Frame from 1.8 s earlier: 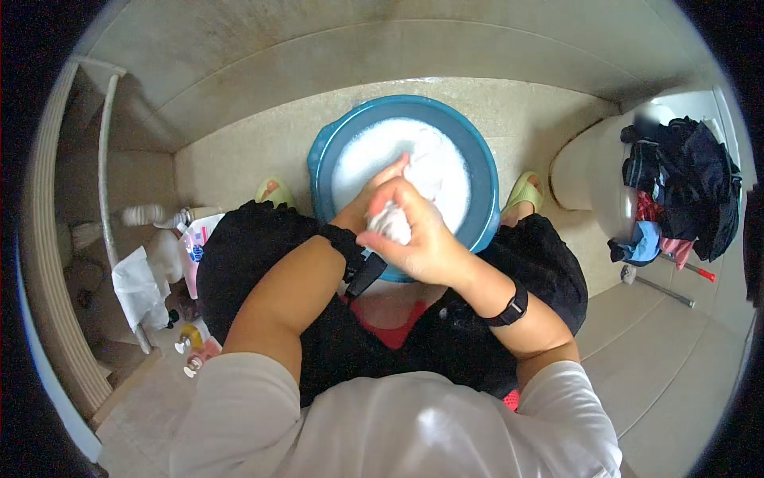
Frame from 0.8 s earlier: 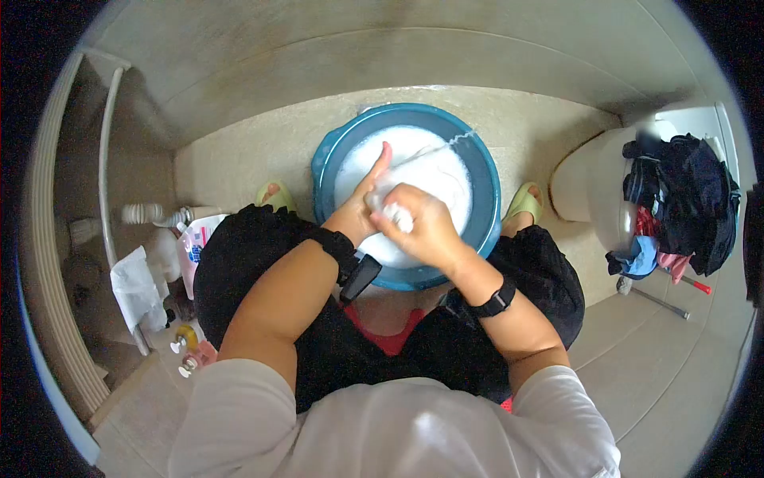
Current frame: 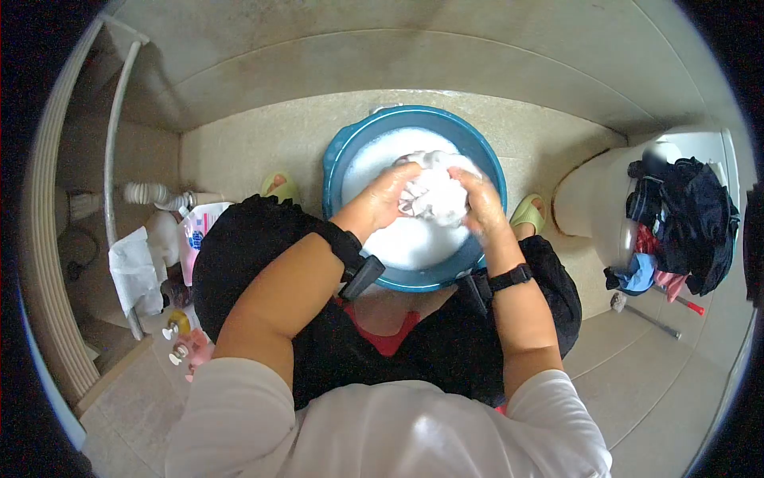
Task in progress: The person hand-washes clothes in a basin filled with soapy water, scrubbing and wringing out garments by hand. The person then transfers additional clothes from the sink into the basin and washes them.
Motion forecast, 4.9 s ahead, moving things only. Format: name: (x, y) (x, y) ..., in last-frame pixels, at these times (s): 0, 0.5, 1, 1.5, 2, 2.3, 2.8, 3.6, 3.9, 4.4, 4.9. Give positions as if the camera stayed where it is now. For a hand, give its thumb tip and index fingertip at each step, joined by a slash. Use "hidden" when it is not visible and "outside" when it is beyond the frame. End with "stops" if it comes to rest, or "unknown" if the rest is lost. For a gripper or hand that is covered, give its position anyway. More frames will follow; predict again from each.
small white garment: (434, 190) (419, 190) (450, 233) (426, 272) (426, 182) (458, 175) (471, 204) (471, 173) (417, 200) (409, 193) (402, 194)
left hand: (421, 166)/(435, 169) (448, 195)/(451, 178) (464, 238)/(459, 227) (424, 284)/(428, 279) (387, 140)/(392, 145) (428, 194)/(416, 154) (482, 182)/(486, 170) (389, 144)/(390, 133) (366, 212)/(370, 209) (393, 215)/(388, 198) (392, 163)/(423, 163)
right hand: (450, 169)/(439, 159) (435, 165)/(437, 172) (435, 194)/(422, 190) (418, 220)/(419, 226) (469, 197)/(469, 184) (498, 177)/(496, 166) (503, 197)/(507, 174) (537, 191)/(549, 178) (447, 233)/(440, 197) (428, 215)/(430, 210) (390, 227)/(377, 206)

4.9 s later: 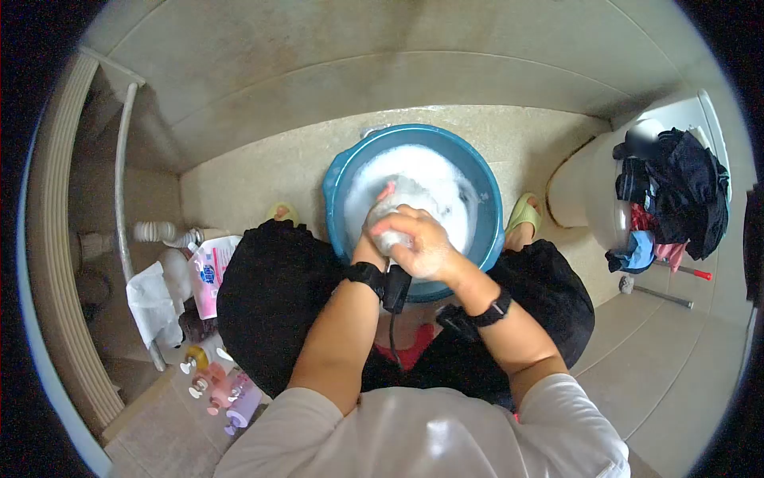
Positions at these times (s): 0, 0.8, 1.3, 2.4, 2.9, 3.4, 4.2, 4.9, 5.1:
small white garment: (402, 209) (416, 209) (371, 191) (391, 188) (369, 205) (398, 209) (361, 203) (400, 206) (387, 198)
left hand: (389, 181)/(418, 178) (384, 182)/(370, 181) (366, 163)/(394, 159) (368, 168)/(368, 178) (383, 185)/(392, 178) (377, 180)/(365, 178) (376, 177)/(386, 169) (378, 174)/(360, 181) (370, 165)/(378, 175)
right hand: (394, 240)/(380, 223) (411, 221)/(410, 212) (363, 216)/(357, 198) (402, 190)/(396, 179) (355, 183)/(366, 177) (406, 202)/(405, 188) (351, 191)/(359, 184) (403, 209)/(401, 204) (400, 213)/(393, 199)

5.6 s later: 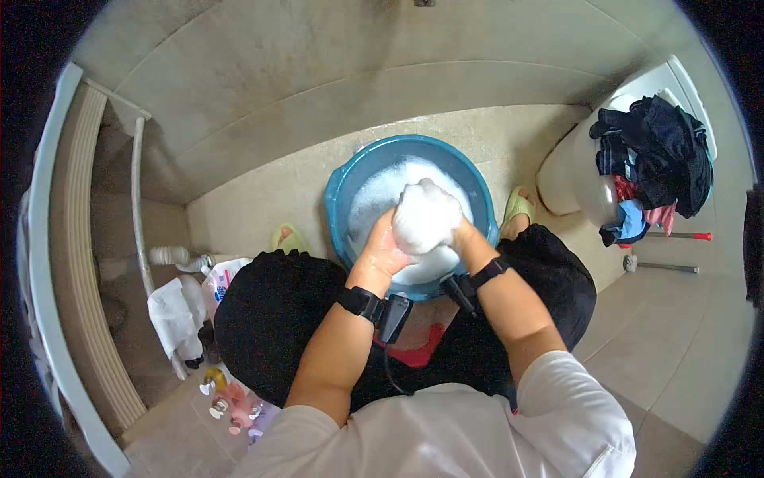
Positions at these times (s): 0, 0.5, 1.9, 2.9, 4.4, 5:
small white garment: (426, 216) (438, 218) (462, 256) (623, 188) (710, 165) (707, 173)
left hand: (403, 198)/(424, 193) (398, 201)/(427, 211) (467, 286)/(467, 285) (611, 193)/(583, 121) (683, 187)/(700, 156) unknown
right hand: (428, 182)/(419, 187) (416, 230)/(428, 222) (445, 254)/(429, 248) (616, 195)/(606, 154) (690, 147)/(696, 134) unknown

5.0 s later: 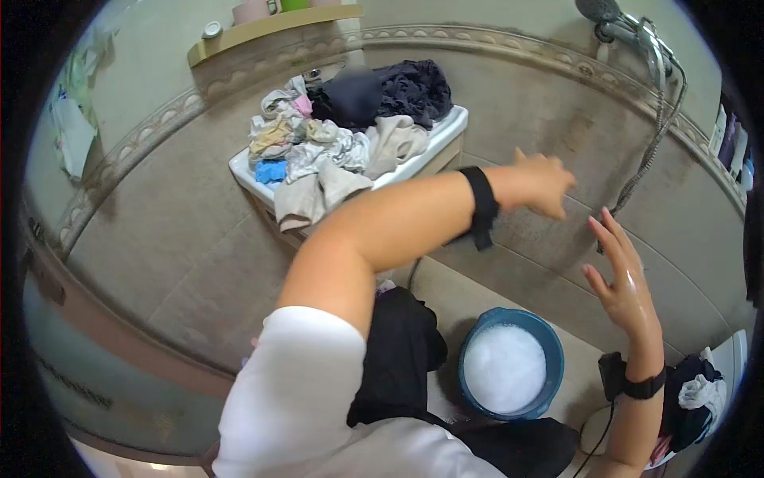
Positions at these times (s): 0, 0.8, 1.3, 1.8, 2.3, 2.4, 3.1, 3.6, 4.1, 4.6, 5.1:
dark navy garment: (384, 94) (417, 89) (623, 278) (519, 353) (504, 347) (499, 351) stops
beige trousers with elastic waist: (322, 191) (322, 191) (322, 191) (379, 160) (384, 81) (386, 73) (538, 219) (565, 232) (554, 280) (545, 287) (535, 293)
left hand: (557, 218)/(570, 183) (415, 77)/(402, 68) (597, 243)/(601, 223) (390, 143)/(383, 122) (332, 13)/(339, 13) (328, 4)/outside (438, 189)/(461, 137) (380, 92)/(389, 86) (372, 181)/(393, 132) (313, 130)/(328, 123) (364, 99)/(358, 88)
right hand: (590, 269)/(597, 217) (570, 326)/(577, 304) (590, 274)/(609, 243) (527, 378)/(561, 343) (526, 327)/(546, 293) (520, 310)/(543, 271) (584, 267)/(595, 249) unknown

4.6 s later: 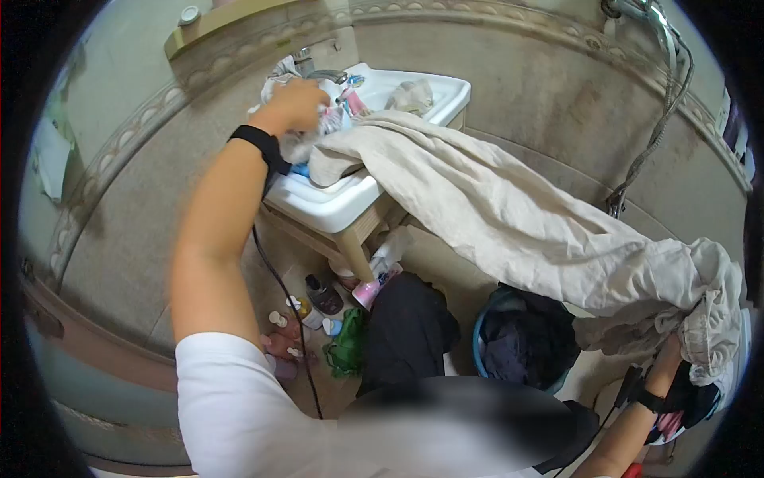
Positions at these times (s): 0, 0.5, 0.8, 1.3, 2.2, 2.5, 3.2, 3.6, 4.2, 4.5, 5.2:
beige trousers with elastic waist: (575, 271) (569, 278) (594, 221) (554, 335) (503, 353) stops
beige trousers with drawstring: (411, 97) (411, 97) (411, 97) (415, 99) (388, 71) (455, 41) (572, 180) (613, 306) (554, 313) (541, 337) (571, 334)
pink sock with green trim: hidden hidden hidden hidden hidden (479, 122) (468, 272) stops
left hand: (309, 111)/(324, 102) (364, 74)/(356, 62) (434, 1)/(446, 10) (419, 125)/(422, 112) (352, 14)/(349, 16) outside (459, 154)/(484, 91) (401, 132)/(391, 101) (483, 276)/(481, 264) (471, 299)/(471, 293) (519, 295)/(518, 295)

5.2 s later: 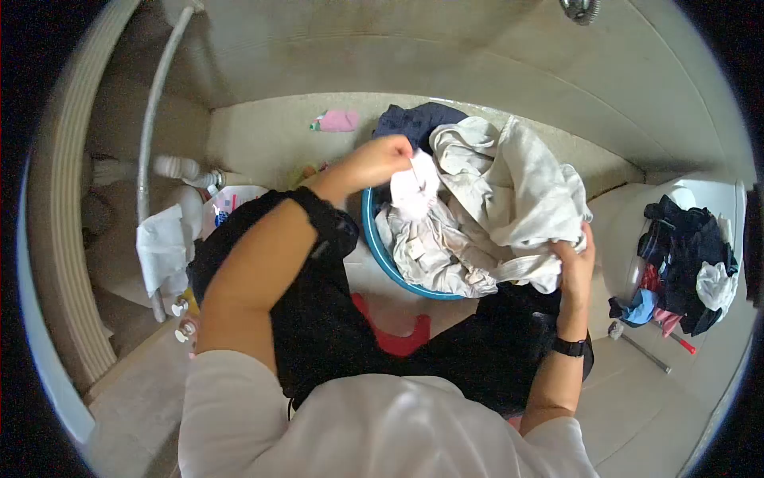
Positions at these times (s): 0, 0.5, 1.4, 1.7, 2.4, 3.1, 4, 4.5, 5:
beige trousers with elastic waist: (436, 249) (436, 249) (436, 249) (422, 242) (428, 236) (432, 269) (443, 231) (442, 227) (446, 224)
beige trousers with drawstring: (523, 197) (492, 195) (479, 186) (482, 191) (475, 182) (480, 201) (471, 185) (454, 199) (463, 171)
pink sock with green trim: (335, 121) (335, 121) (335, 121) (335, 121) (354, 52) hidden hidden hidden hidden
pink sock: (339, 178) (339, 178) (343, 176) (344, 164) (346, 78) hidden hidden hidden hidden
right hand: (557, 239)/(566, 216) (475, 244)/(484, 211) (440, 237)/(458, 194) (443, 230)/(450, 197) (433, 215)/(448, 190) (447, 237)/(464, 199) (442, 255)/(460, 201) (450, 231)/(450, 211) (474, 183)/(482, 175)

